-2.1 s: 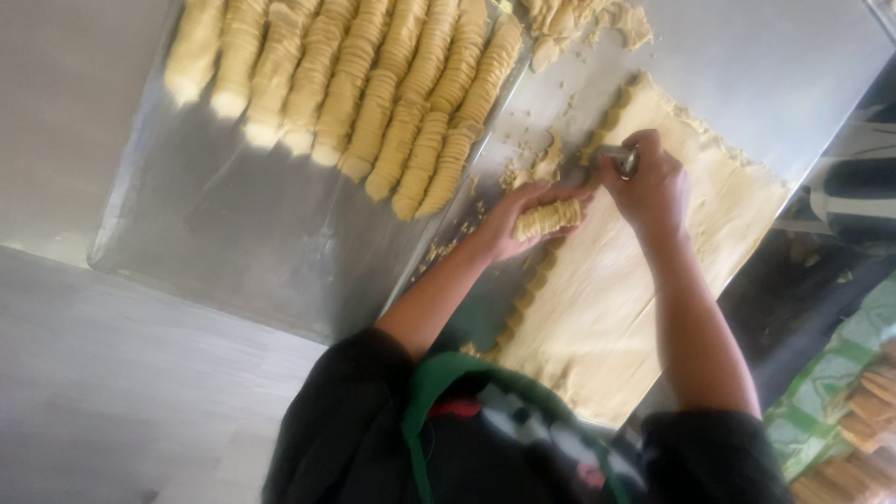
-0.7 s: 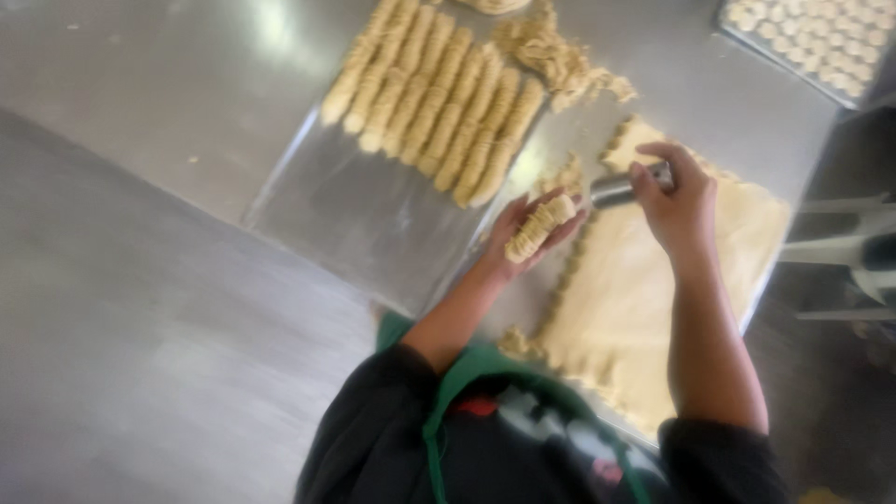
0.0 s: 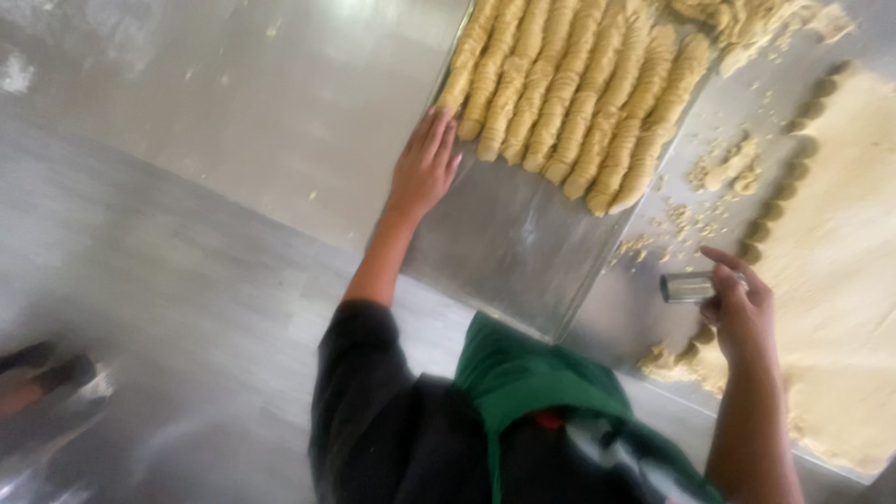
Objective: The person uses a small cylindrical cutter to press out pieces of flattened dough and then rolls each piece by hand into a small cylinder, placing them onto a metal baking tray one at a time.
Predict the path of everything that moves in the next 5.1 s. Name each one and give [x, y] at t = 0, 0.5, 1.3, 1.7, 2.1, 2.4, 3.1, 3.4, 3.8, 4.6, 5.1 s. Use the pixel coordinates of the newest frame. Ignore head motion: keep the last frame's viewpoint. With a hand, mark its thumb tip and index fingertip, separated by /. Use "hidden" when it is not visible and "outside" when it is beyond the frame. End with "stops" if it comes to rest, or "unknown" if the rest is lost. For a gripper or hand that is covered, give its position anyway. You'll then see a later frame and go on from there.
metal cylindrical dough cutter: [697, 287] outside [839, 157] [859, 160] outside outside [880, 134] [880, 144] outside outside outside
stack of dough rounds: [447, 112] [440, 154] stops
stack of dough rounds: hidden hidden hidden hidden hidden [810, 180] [799, 192] [809, 190] [806, 164] [793, 172] [814, 184]
left hand: [461, 158]/[451, 125] [692, 340]/[717, 324] [797, 218]/[803, 207] [798, 171]/[819, 190] [841, 146]/[865, 164] [809, 160]/[824, 162] [804, 167]/[821, 154] [824, 179]/[822, 142] [828, 134]/[856, 131] [812, 150]/[840, 144] [836, 155]/[837, 122]
right hand: [719, 273]/[703, 258] outside [835, 137]/[860, 142] [848, 171]/[864, 164] outside outside [868, 125]/outside [871, 147]/[885, 144] outside [886, 114]/outside [890, 122]/outside

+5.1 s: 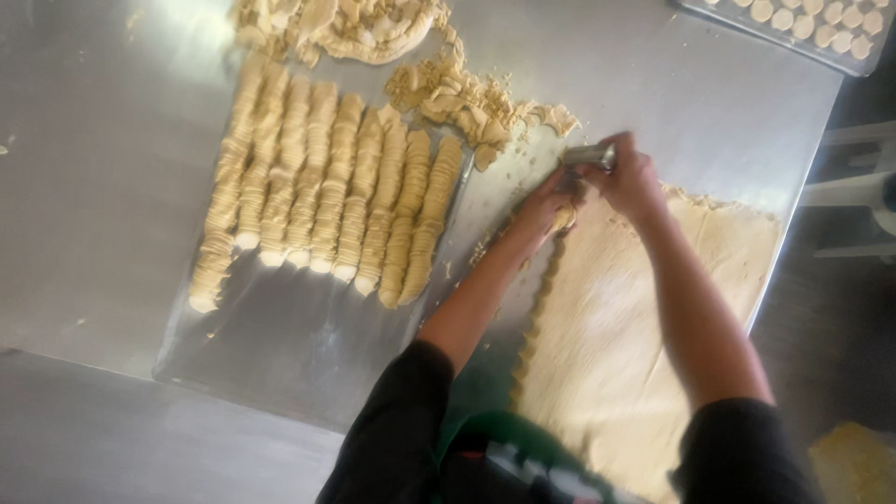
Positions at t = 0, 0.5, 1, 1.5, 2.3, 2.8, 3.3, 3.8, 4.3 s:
metal cylindrical dough cutter: [589, 157] [607, 220] [558, 306] [565, 393] [538, 361] [599, 385] [655, 393] [550, 395] [549, 376]
stack of dough rounds: [563, 218] [549, 252] [476, 349] [452, 400] [514, 408] [538, 415] [526, 399] [510, 384] [482, 401]
left hand: [566, 195]/[561, 168] [544, 224]/[572, 216] [458, 324]/[484, 305] [444, 373]/[464, 368] [515, 371]/[515, 344] [556, 428]/[562, 396] [508, 386]/[535, 349] [493, 359]/[517, 340] [456, 371]/[496, 358]
right hand: [587, 167]/[604, 155] [611, 214]/[632, 206] [556, 304]/[572, 289] [560, 397]/[573, 388] [535, 357]/[540, 355] [596, 376]/[604, 368] [648, 381]/[662, 372] [555, 378]/[540, 355] [540, 375]/[555, 365]

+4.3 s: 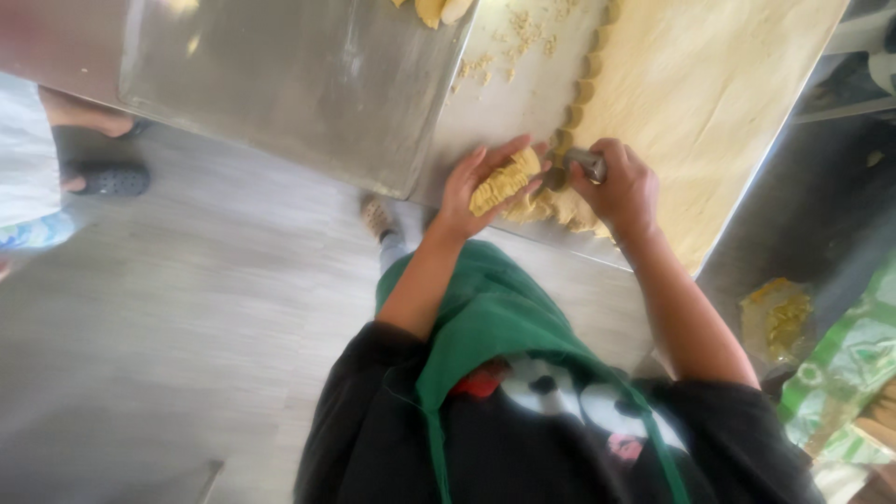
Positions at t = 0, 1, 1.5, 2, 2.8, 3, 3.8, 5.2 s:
metal cylindrical dough cutter: [584, 165] [615, 129] [599, 140] [601, 163] [598, 169] [596, 156] [591, 177] [638, 146]
stack of dough rounds: [504, 182] [533, 195] [505, 170] [411, 49] [416, 140] stops
stack of dough rounds: hidden hidden hidden hidden hidden hidden [558, 175] [556, 204]
left hand: [477, 146]/[527, 136] [534, 149]/[561, 144] [461, 133]/[530, 120] [453, 106]/[433, 53] [535, 198]/[547, 174] [552, 202]/[555, 178] [546, 144]/[571, 153] [570, 176]/[592, 163]
right hand: [573, 164]/[595, 151] [624, 106]/[622, 111] [597, 128]/[594, 94] [614, 148]/[605, 130] [589, 167]/[612, 157] [582, 162]/[609, 143] [602, 171]/[625, 159] [657, 123]/[642, 133]

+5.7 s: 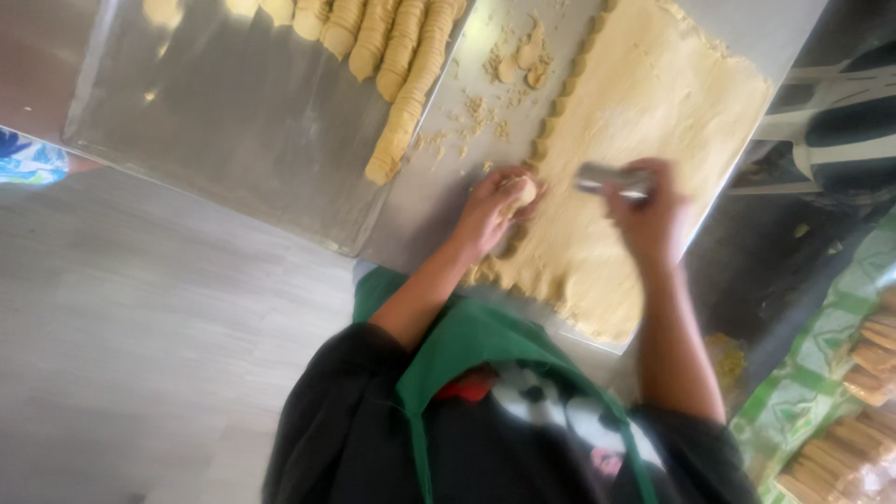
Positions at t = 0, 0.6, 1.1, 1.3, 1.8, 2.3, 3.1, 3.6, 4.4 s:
metal cylindrical dough cutter: [612, 181] [573, 176] [572, 168] [615, 162] [595, 160] [573, 159] [657, 138] [602, 203] [647, 165]
stack of dough rounds: [517, 195] [520, 222] [547, 211] [545, 200] [520, 187] [529, 194] [581, 182] [611, 191] [467, 67]
left hand: [522, 185]/[528, 171] [528, 190]/[541, 184] [541, 172]/[555, 160] [546, 175]/[566, 165] [497, 162]/[534, 153] [523, 175]/[538, 156] [547, 135]/[577, 141] [537, 142]/[589, 146] [423, 118]/[419, 62]
right hand: [612, 185]/[631, 169] [558, 162]/[579, 157] [594, 151]/[577, 161] [627, 149]/[630, 146] [587, 155]/[608, 144] [566, 138]/[585, 138] [662, 128]/[672, 126] [618, 178]/[612, 160] [655, 157]/[658, 156]

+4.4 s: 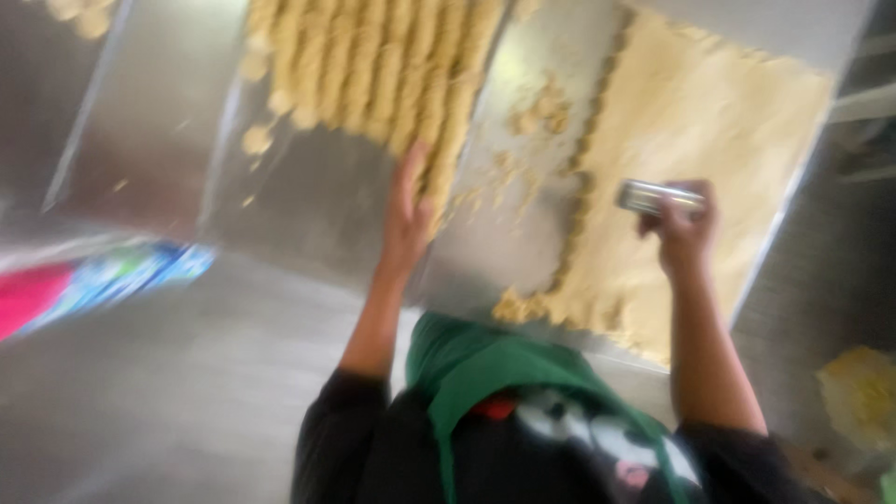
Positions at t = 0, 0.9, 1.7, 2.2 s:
metal cylindrical dough cutter: [658, 199] [611, 180] [631, 179] [606, 186]
stack of dough rounds: [423, 189] [407, 228] stops
stack of dough rounds: hidden hidden [586, 188] [550, 227]
left hand: [426, 205]/[417, 158] [576, 224]/[582, 209] [586, 154]/[604, 163] [551, 207]/[570, 211]
right hand: [663, 191]/[668, 188] [584, 205]/[609, 170] [617, 184]/[646, 168] [591, 186]/[616, 176]

